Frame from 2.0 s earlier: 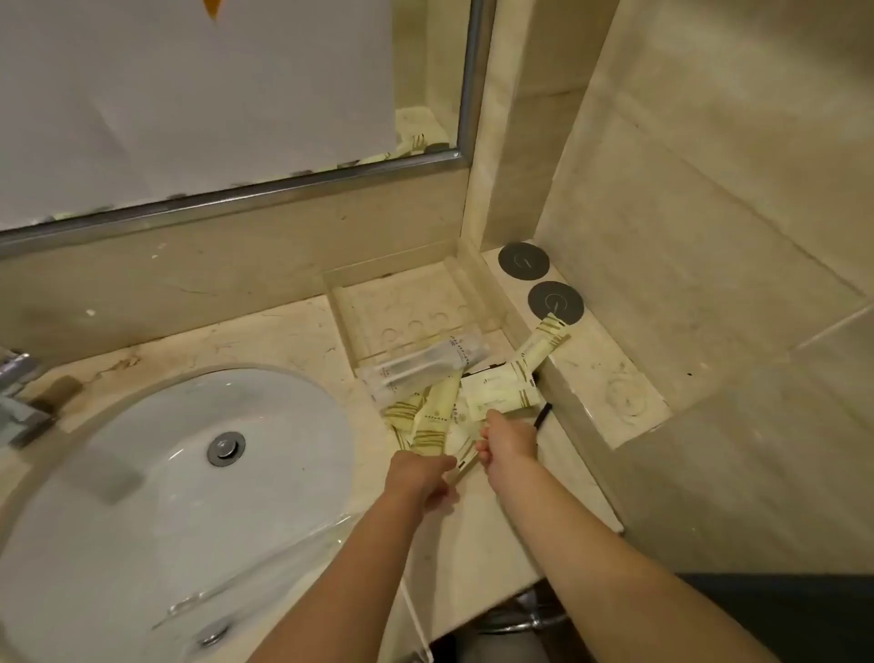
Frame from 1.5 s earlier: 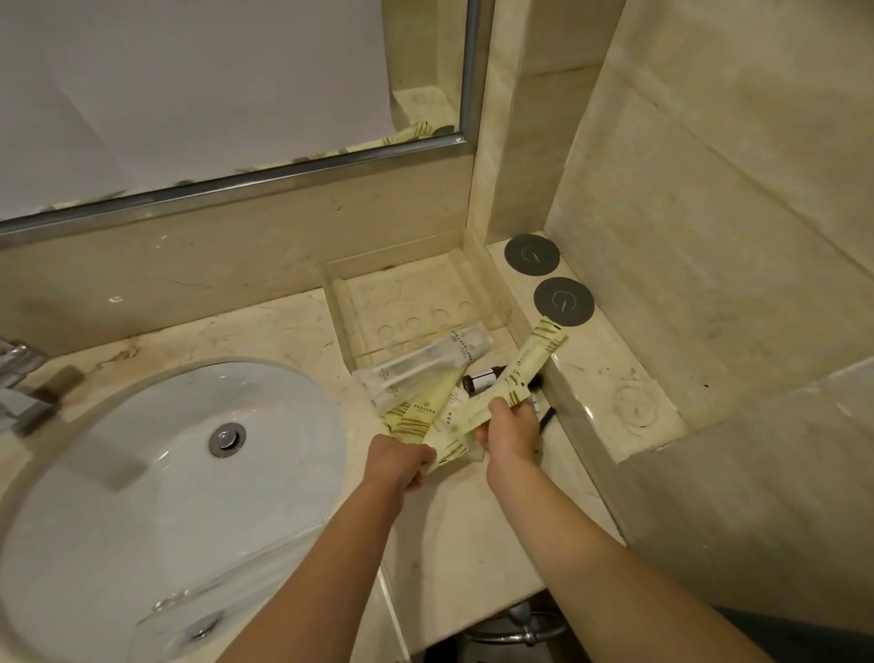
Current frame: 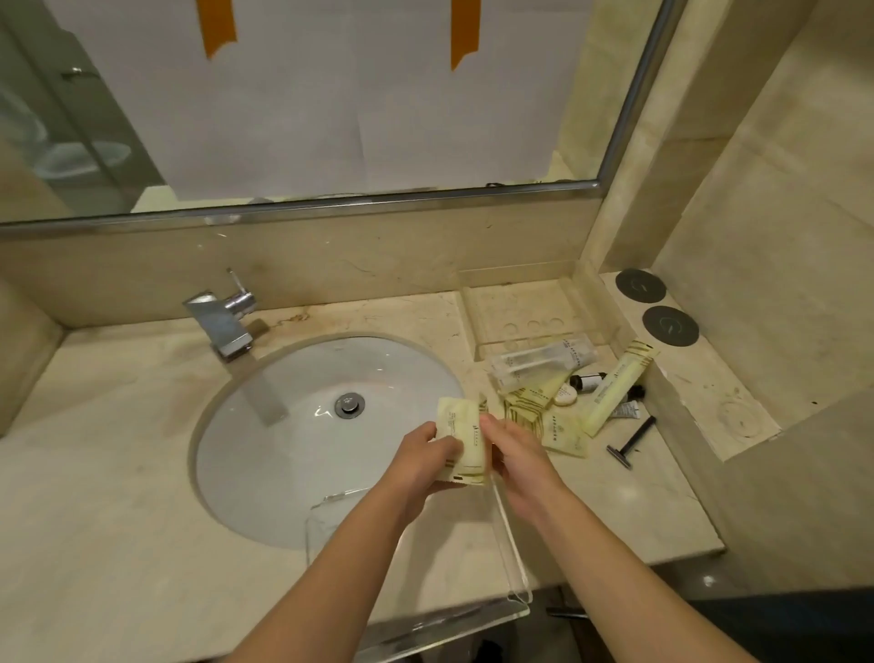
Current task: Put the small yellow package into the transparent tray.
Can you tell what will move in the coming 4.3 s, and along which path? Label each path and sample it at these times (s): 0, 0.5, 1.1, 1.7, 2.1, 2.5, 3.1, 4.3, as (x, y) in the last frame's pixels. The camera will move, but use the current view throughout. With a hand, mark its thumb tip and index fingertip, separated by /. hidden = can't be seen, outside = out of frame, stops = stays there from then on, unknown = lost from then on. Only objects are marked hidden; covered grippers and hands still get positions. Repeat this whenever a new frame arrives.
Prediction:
small yellow packet: (460, 437) (400, 467) (372, 494) (380, 516) (388, 521) (383, 541) (377, 609) (379, 609)
small yellow packet: (483, 435) (456, 459) (445, 472) (469, 480) (482, 480) (466, 494) (451, 575) (455, 591)
left hand: (458, 450)/(468, 437) (389, 483)/(397, 463) (360, 497)/(349, 498) (368, 513)/(360, 513) (377, 519)/(364, 490) (371, 543)/(377, 521) (374, 602)/(371, 580) (392, 602)/(383, 560)
right hand: (479, 420)/(471, 433) (453, 457)/(454, 439) (439, 479)/(437, 456) (459, 489)/(458, 465) (479, 482)/(475, 469) (459, 491)/(453, 481) (448, 561)/(426, 539) (425, 571)/(434, 543)

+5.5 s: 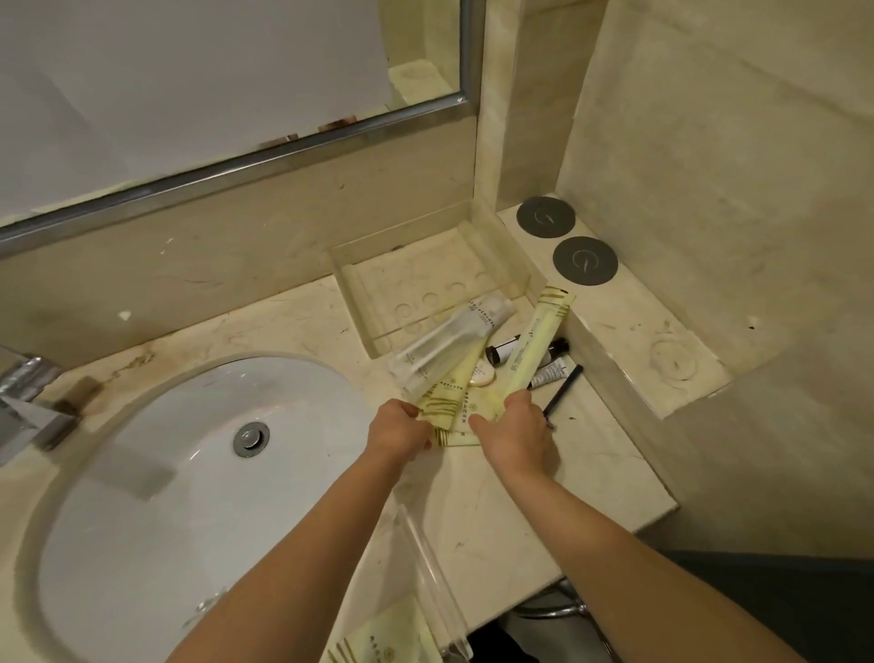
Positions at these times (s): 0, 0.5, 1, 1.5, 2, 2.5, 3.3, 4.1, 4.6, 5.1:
small yellow packet: (466, 418) (452, 425) (414, 459) (313, 529) (249, 650) outside outside outside stops
small yellow packet: hidden hidden (404, 424) (354, 455) (348, 545) (386, 648) (381, 660) (388, 650) stops
left hand: (426, 427)/(419, 415) (430, 420)/(417, 418) (379, 443)/(369, 445) (274, 513)/(264, 521) (210, 647)/(228, 615) outside outside/(297, 661) (357, 535)/(356, 531) (406, 427)/(398, 417) (398, 395)/(416, 373)
right hand: (473, 413)/(509, 405) (460, 414)/(479, 391) (412, 453)/(438, 436) (356, 463)/(362, 456) (350, 556)/(337, 546) (382, 650)/(367, 627) outside/(352, 618) (404, 509)/(409, 524) (478, 434)/(475, 442) (444, 402)/(442, 405)

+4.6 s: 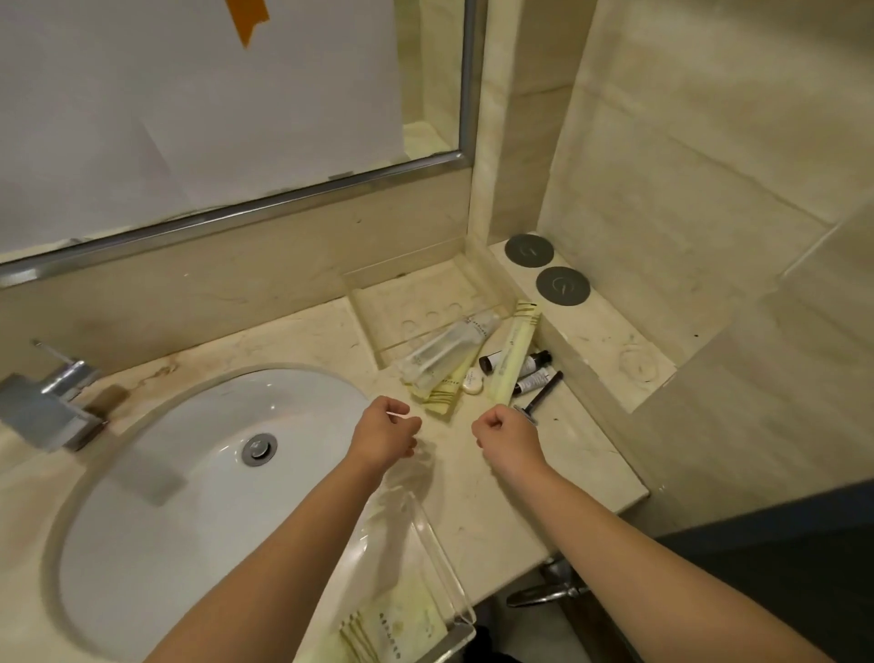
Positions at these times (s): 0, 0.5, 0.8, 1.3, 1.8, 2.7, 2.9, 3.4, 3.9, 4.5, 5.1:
long yellow packet: (440, 380) (440, 380) (442, 363) (432, 362) (400, 380) (298, 477) (304, 499) (324, 584) (333, 605) (323, 619) (323, 619)
long yellow packet: (453, 385) (455, 378) (456, 371) (447, 366) (445, 385) (403, 424) (407, 429) (411, 467) (390, 485) (353, 510) (328, 566)
left hand: (415, 420)/(407, 414) (405, 397)/(421, 378) (414, 387)/(413, 372) (402, 379)/(395, 369) (342, 380)/(344, 378) (235, 500)/(242, 507) (244, 530)/(252, 511) (268, 610)/(286, 589) (263, 623)/(294, 609) (305, 583)/(311, 561) (237, 597)/(252, 593)
right hand: (476, 427)/(474, 433) (445, 403)/(444, 407) (442, 398)/(441, 402) (431, 407)/(420, 390) (422, 419)/(427, 401) (347, 454)/(360, 439) (353, 463)/(358, 456) (379, 514)/(376, 508) (370, 536)/(368, 523) (311, 548)/(317, 534) (389, 547)/(384, 536)

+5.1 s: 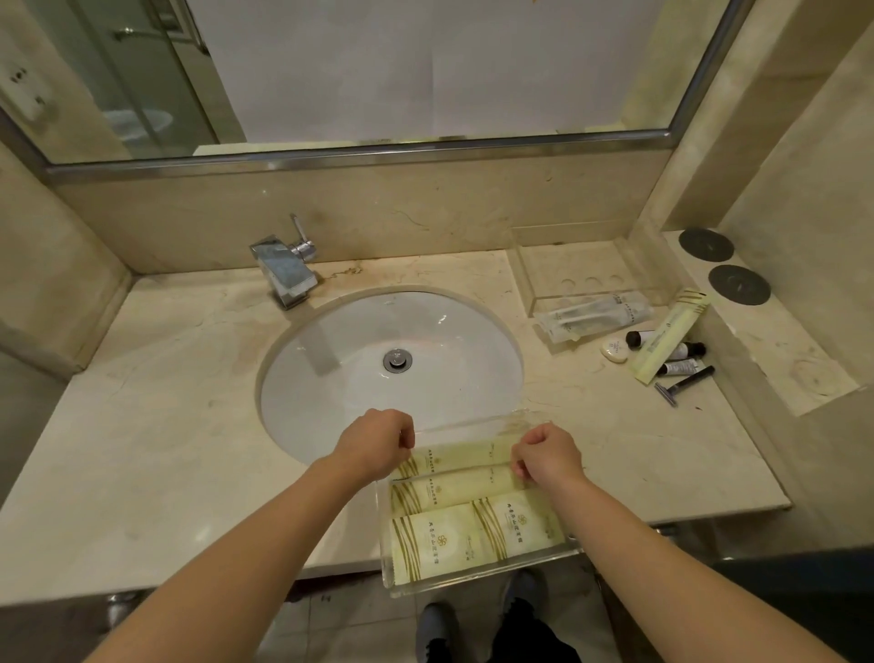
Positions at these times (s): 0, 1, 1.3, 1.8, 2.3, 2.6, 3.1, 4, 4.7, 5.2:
long yellow packet: hidden hidden hidden hidden hidden hidden (592, 322) (590, 307) (560, 341) (498, 367)
long yellow packet: (668, 336) (668, 336) (668, 336) (668, 336) (668, 336) (668, 336) (672, 328) (645, 342) (617, 350) (582, 373)
left hand: (399, 446)/(409, 447) (399, 455)/(395, 457) (422, 490)/(397, 465) (444, 456)/(412, 449) (510, 392)/(504, 399) (552, 367)/(551, 366) (575, 346)/(567, 321) (577, 313)/(578, 314) (497, 314)/(505, 315) (444, 347)/(448, 353)
right hand: (523, 456)/(520, 445) (505, 455)/(503, 443) (505, 472)/(507, 465) (503, 471)/(505, 470) (583, 417)/(578, 424) (635, 397)/(629, 386) (650, 360)/(649, 346) (644, 358)/(664, 338) (599, 378)/(609, 366) (558, 375)/(556, 375)

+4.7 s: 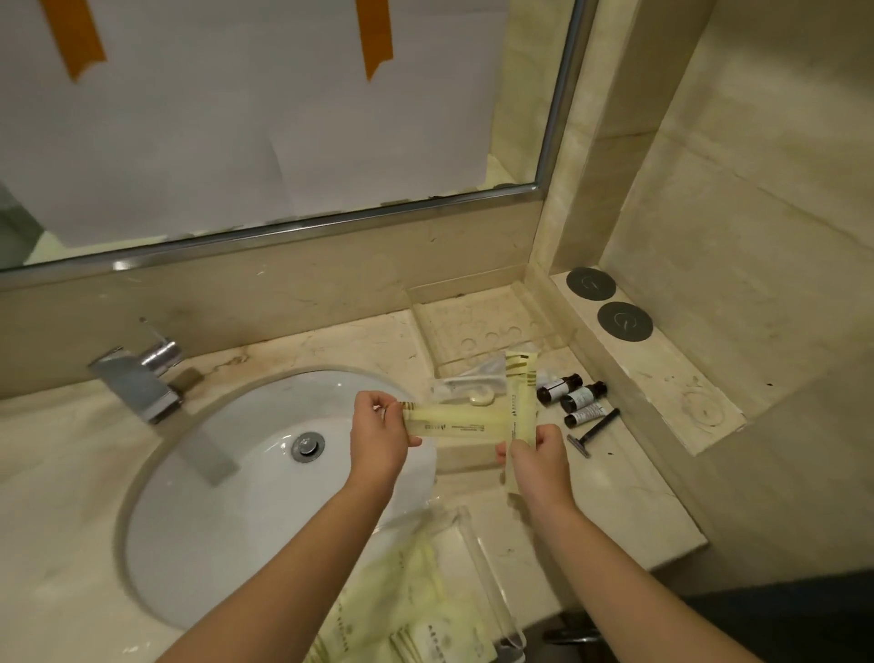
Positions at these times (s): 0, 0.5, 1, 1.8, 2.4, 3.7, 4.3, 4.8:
long yellow packet: (459, 422) (396, 466) (356, 498) (375, 560) (380, 597) (378, 610) stops
long yellow packet: (520, 417) (487, 451) (449, 459) (462, 469) (427, 484) (359, 576) (367, 573) (386, 572)
left hand: (388, 403)/(396, 404) (330, 457)/(337, 462) (294, 528)/(301, 497) (320, 580)/(333, 572) (329, 614)/(342, 604) (297, 596)/(287, 590) (310, 559)/(300, 566) (407, 491)/(402, 497)
right hand: (505, 453)/(514, 437) (461, 461)/(460, 460) (419, 486)/(420, 467) (441, 489)/(433, 483) (422, 502)/(417, 502) (395, 559)/(399, 535) (408, 537)/(416, 527) (480, 477)/(481, 478)

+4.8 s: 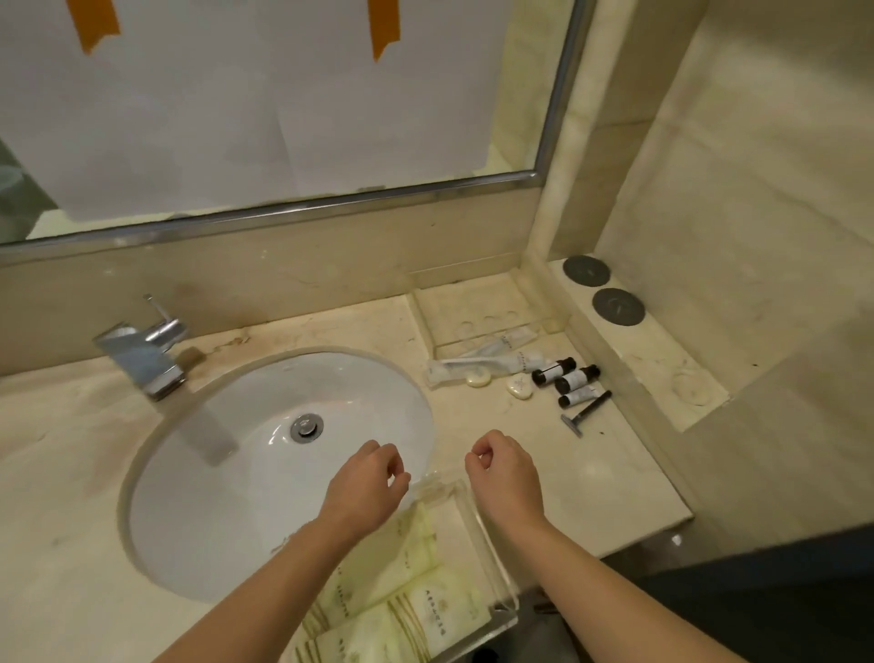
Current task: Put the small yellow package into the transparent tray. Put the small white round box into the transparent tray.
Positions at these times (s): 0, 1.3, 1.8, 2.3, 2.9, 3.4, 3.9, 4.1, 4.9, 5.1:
small white round box: (478, 376) (491, 374) (477, 382) (439, 411) (391, 483) (390, 505) (426, 537) (440, 545) (459, 549) (458, 548)
small white round box: (520, 385) (513, 401) (517, 397) (483, 413) (442, 509) stops
left hand: (404, 468)/(398, 473) (481, 382)/(485, 368) (463, 373)/(470, 388) (429, 414)/(440, 410) (371, 493)/(394, 474) (383, 516)/(390, 495) (420, 546)/(421, 524) (434, 553)/(433, 529) (452, 550)/(433, 547) (450, 551)/(432, 550)
right hand: (475, 454)/(475, 454) (506, 406)/(508, 388) (505, 402)/(510, 386) (485, 414)/(474, 396) (440, 524)/(435, 494) (437, 519)/(452, 492) (445, 535)/(456, 492) (457, 547)/(462, 495) (459, 561)/(461, 520) (461, 561)/(461, 518)

